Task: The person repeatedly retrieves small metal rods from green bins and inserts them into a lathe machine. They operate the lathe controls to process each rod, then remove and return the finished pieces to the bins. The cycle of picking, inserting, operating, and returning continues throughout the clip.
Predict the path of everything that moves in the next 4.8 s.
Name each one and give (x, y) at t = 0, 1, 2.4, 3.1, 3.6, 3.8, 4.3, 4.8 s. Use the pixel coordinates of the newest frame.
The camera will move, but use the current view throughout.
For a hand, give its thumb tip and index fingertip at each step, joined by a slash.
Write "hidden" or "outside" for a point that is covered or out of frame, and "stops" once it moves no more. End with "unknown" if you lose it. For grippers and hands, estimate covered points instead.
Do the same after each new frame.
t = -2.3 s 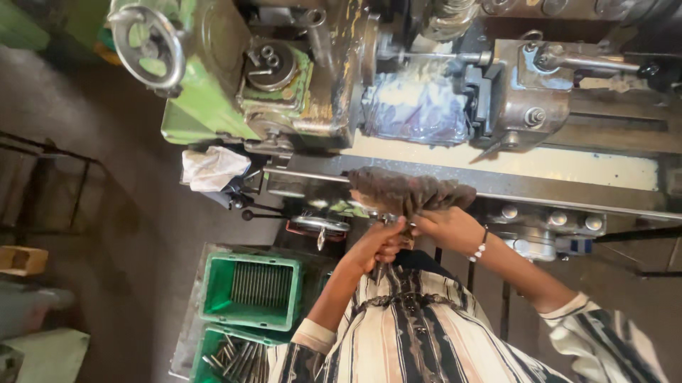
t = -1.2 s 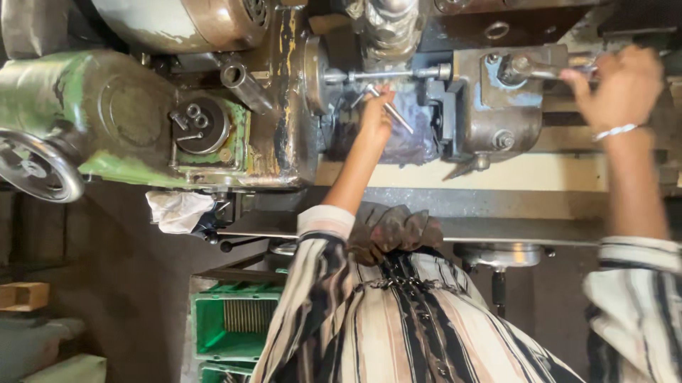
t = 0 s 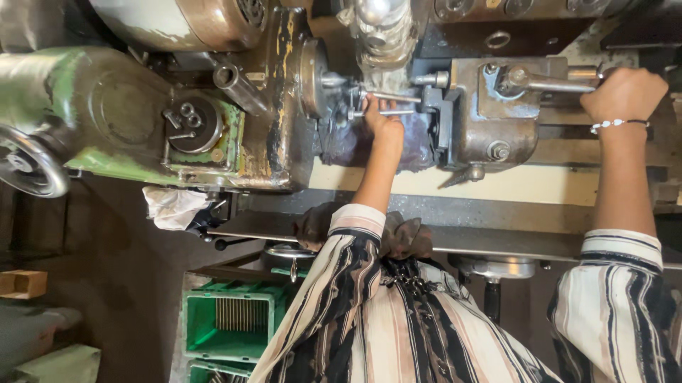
small steel rod: (388, 113) (376, 91) (351, 121) (280, 290) (269, 320) (253, 339) (259, 350) (255, 321)
small steel rod: (392, 97) (376, 83) (378, 82) hidden hidden hidden hidden hidden
metal driving dog clamp: (353, 114) (343, 102) (318, 109) (282, 290) (273, 316) (273, 329) (262, 323) (353, 283)
metal driving dog clamp: (360, 94) (351, 83) (343, 84) hidden hidden hidden hidden hidden
tailstock lever with black knob: (559, 85) (564, 84) (544, 93) stops
left hand: (365, 83)/(362, 80) (350, 71)/(354, 72) (336, 90)/(339, 93) (296, 279)/(292, 288) (284, 297)/(280, 313) (285, 312)/(274, 326) (269, 309)/(276, 322) (265, 321)/(258, 314)
right hand: (597, 92)/(610, 94) (595, 90)/(612, 91) (476, 241)/(484, 236) (328, 262)/(327, 272) (308, 285)/(303, 293) (301, 296)/(300, 305) (277, 311)/(285, 315) (372, 273)/(375, 270)

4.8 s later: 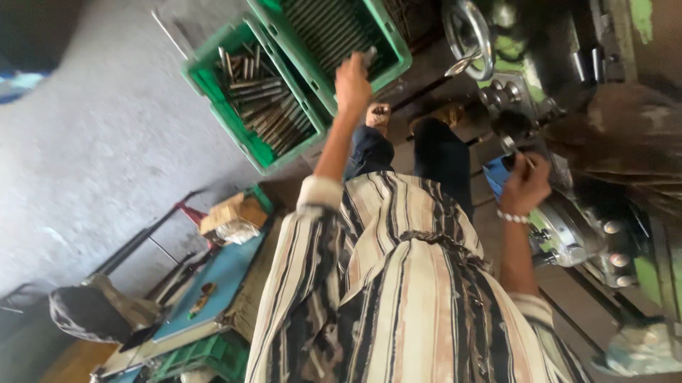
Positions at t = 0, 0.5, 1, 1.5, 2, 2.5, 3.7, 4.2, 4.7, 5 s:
small steel rod: hidden hidden hidden hidden (366, 91) (479, 140) (434, 132) (465, 140) (636, 140) outside
metal driving dog clamp: (510, 146) (509, 218) (507, 199) (490, 188) (479, 160) (496, 144) (460, 119) (511, 119) outside outside
left hand: (365, 65)/(367, 49) (360, 56)/(366, 36) (287, 97)/(283, 77) (276, 87)/(276, 73) (365, 76)/(375, 72) (490, 131)/(494, 141) (464, 115)/(451, 120) (515, 123)/(495, 122) (670, 152)/(654, 166) outside
right hand: (520, 154)/(526, 154) (512, 220)/(517, 219) (514, 202)/(519, 202) (500, 190)/(505, 190) (484, 154)/(489, 153) (498, 160)/(506, 157) (490, 151)/(496, 140) (522, 150)/(532, 144) outside outside

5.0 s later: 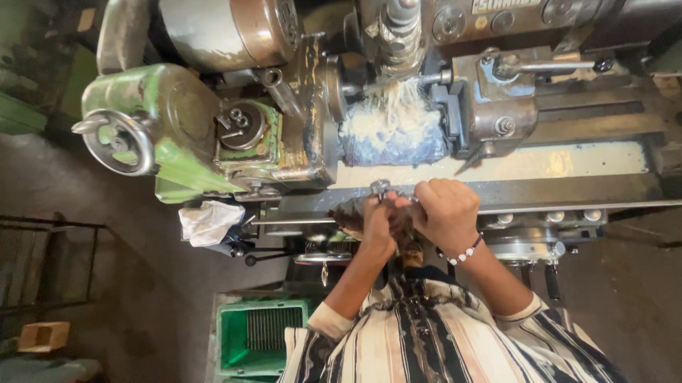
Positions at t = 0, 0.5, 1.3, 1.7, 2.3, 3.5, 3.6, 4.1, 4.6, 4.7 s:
small steel rod: hidden hidden (395, 83) (411, 114) (400, 111) (395, 103) (397, 105) (397, 99) stops
small steel rod: (385, 207) (403, 165) (411, 92) (414, 115) (401, 96) (400, 90) (400, 91) (397, 87) stops
metal driving dog clamp: (383, 189) (389, 135) (383, 114) (380, 106) (372, 92) stops
metal driving dog clamp: hidden hidden (367, 88) (367, 98) (368, 113) (364, 108) stops
tailstock lever with black knob: (554, 66) (554, 66) (554, 69) (554, 67) (553, 68) (554, 68) (553, 69) (554, 69) (553, 81) (554, 80)
left hand: (395, 197)/(394, 199) (398, 138)/(401, 137) (390, 69)/(390, 69) (388, 80)/(388, 83) (381, 84)/(377, 87) (374, 79)/(370, 83) (376, 80)/(374, 83) (371, 80)/(370, 83) stops
right hand: (416, 200)/(425, 199) (516, 121)/(515, 131) (574, 72)/(593, 67) (578, 69)/(598, 66) (583, 71)/(597, 69) (584, 71)/(601, 68) (583, 71)/(602, 70) (582, 69)/(601, 67) (578, 90)/(594, 91) (579, 87)/(594, 82)

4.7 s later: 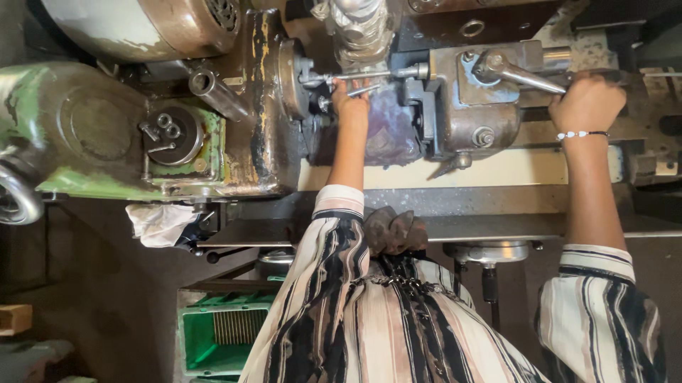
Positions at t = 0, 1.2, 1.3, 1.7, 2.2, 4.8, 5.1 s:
small steel rod: (362, 90) (350, 112) (347, 118) (242, 258) (271, 313) hidden hidden
metal driving dog clamp: (324, 103) (316, 106) (314, 108) (239, 254) (273, 310) (386, 289) (337, 308)
left hand: (330, 69)/(337, 68) (328, 75)/(331, 78) (335, 83)/(335, 84) (260, 242)/(251, 240) (288, 297)/(284, 306) unknown
right hand: (561, 93)/(577, 89) (618, 247)/(626, 234) (512, 238)/(515, 238) (418, 259)/(418, 254) (305, 283)/(302, 292) (385, 287)/(389, 283) (341, 303)/(345, 297)

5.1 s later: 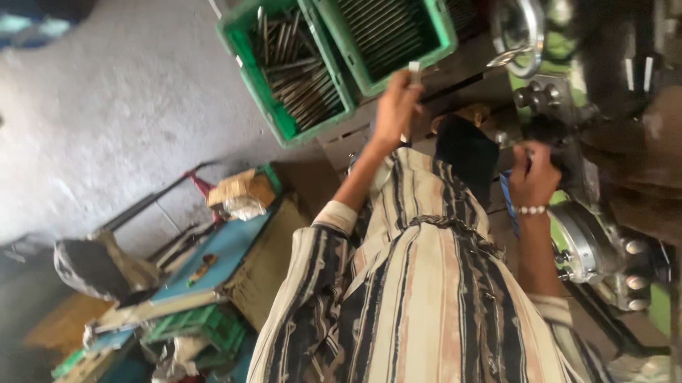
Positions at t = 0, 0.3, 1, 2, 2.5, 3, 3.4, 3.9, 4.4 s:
small steel rod: (411, 98) (550, 105) (574, 178) (507, 123) (485, 137) (626, 143) outside outside outside
metal driving dog clamp: (504, 141) (582, 109) (569, 175) (561, 87) (544, 129) outside outside outside outside
left hand: (417, 80)/(418, 72) (558, 106)/(565, 107) (568, 197)/(603, 161) (547, 105)/(552, 99) (529, 119)/(512, 126) (647, 162)/(636, 153) outside outside outside
right hand: (521, 148)/(527, 147) (603, 129)/(603, 127) (591, 201)/(568, 187) (587, 168)/(578, 163) (552, 174)/(568, 168) (669, 215)/outside outside outside outside

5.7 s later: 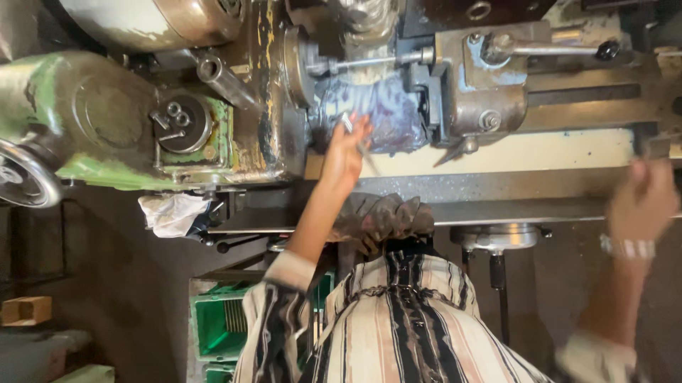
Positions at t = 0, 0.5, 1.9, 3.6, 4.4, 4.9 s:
small steel rod: (365, 62) (368, 59) (368, 79) (355, 111) (283, 291) (258, 336)
small steel rod: (360, 147) (382, 71) (370, 69) (367, 63) hidden hidden
metal driving dog clamp: (331, 66) (335, 64) (332, 85) (323, 93) (286, 289) (298, 324)
metal driving dog clamp: (347, 122) hidden (340, 66) (334, 68) hidden hidden
left hand: (358, 128)/(356, 114) (363, 42)/(359, 41) (341, 53)/(340, 53) (328, 62)/(334, 68) (303, 267)/(302, 278) (306, 308)/(299, 315)
right hand: (607, 174)/(624, 179) (568, 50)/(584, 49) (572, 49)/(592, 47) (522, 231)/(526, 224) (328, 256)/(325, 267) (316, 291)/(323, 308)

